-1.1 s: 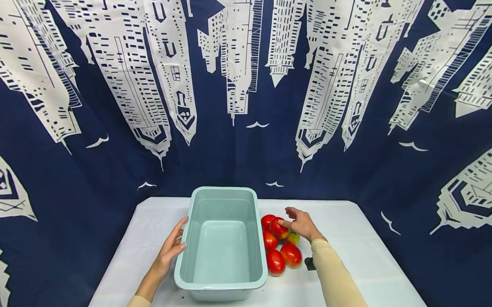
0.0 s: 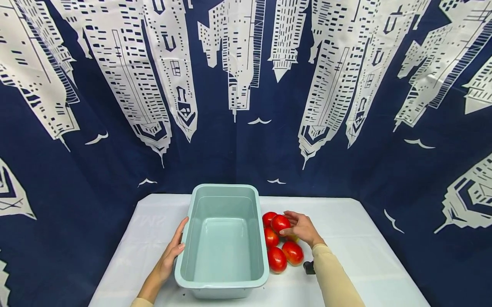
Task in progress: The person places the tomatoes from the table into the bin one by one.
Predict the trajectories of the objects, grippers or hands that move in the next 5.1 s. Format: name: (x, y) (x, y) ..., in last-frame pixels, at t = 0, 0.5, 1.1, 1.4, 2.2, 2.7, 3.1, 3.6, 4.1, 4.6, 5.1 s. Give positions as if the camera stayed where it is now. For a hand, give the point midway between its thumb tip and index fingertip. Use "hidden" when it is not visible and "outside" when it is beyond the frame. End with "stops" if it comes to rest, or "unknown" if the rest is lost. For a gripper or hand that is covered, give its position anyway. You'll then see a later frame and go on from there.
red-yellow tomato: (281, 224) (281, 224) (281, 205) (273, 195) (227, 185) (215, 192) (206, 240) stops
right hand: (287, 221) (287, 222) (289, 204) (281, 193) (236, 183) (225, 190) (229, 187) (247, 183) (285, 198) (303, 220) (301, 229)

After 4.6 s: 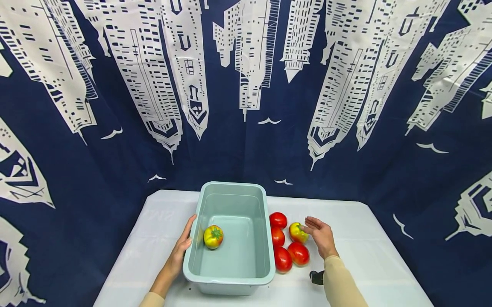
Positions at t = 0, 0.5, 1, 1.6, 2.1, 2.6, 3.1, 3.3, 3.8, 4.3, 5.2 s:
yellow-topped tomato: (298, 233) (298, 232) (297, 232) (303, 216) (306, 200) (276, 186) (246, 177) (238, 181) (228, 185) (221, 186) (242, 242)
right hand: (310, 221) (307, 231) (306, 232) (312, 215) (315, 200) (285, 185) (254, 177) (247, 181) (237, 184) (234, 184) (260, 176)

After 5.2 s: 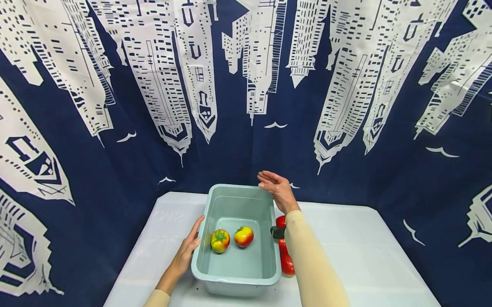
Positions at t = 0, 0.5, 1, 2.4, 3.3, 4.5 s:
red-yellow tomato: (281, 222) (281, 222) (281, 222) (284, 219) (289, 193) (240, 187)
right hand: (266, 179) (285, 193) (294, 211) (293, 217) (300, 192) (249, 185)

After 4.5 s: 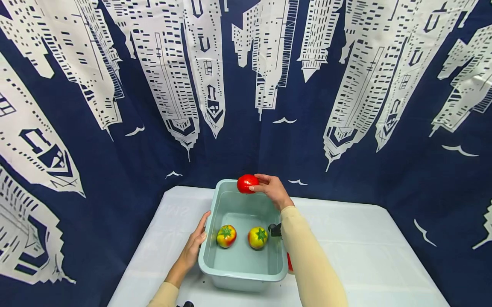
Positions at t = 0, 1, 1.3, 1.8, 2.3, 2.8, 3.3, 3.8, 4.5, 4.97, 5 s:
red-yellow tomato: (248, 183) (230, 218) stops
red tomato: (291, 237) (291, 237) (291, 237) (291, 237) (290, 237) (290, 236) (290, 226) (295, 195) (266, 188) (265, 194) (262, 200)
right hand: (257, 181) (277, 177) (289, 183) (299, 213) (297, 231) (296, 235) (299, 223) (305, 193) (277, 185) stops

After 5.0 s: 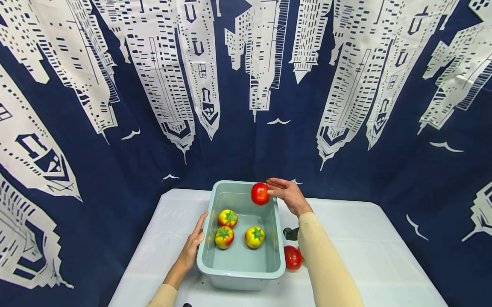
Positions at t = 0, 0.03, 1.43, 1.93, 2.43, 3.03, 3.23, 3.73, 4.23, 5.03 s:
red tomato: (261, 194) (258, 200) (251, 265) stops
red tomato: (292, 258) (292, 258) (292, 258) (292, 258) (293, 264) (287, 240) (290, 223) (298, 200) (273, 194) (261, 209)
right hand: (273, 186) (274, 186) (295, 223) (292, 245) (291, 256) (291, 233) (299, 217) (309, 196) (285, 189) (275, 190)

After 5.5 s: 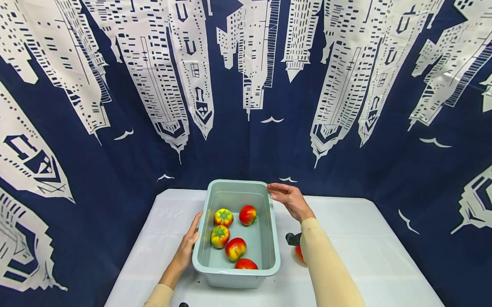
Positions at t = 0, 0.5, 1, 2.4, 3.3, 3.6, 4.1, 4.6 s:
red tomato: (300, 254) (300, 254) (300, 254) (306, 251) (304, 227) (301, 218) (283, 202) (260, 199)
right hand: (276, 191) (290, 202) (307, 224) (317, 250) (316, 228) (311, 217) (292, 202) (269, 198)

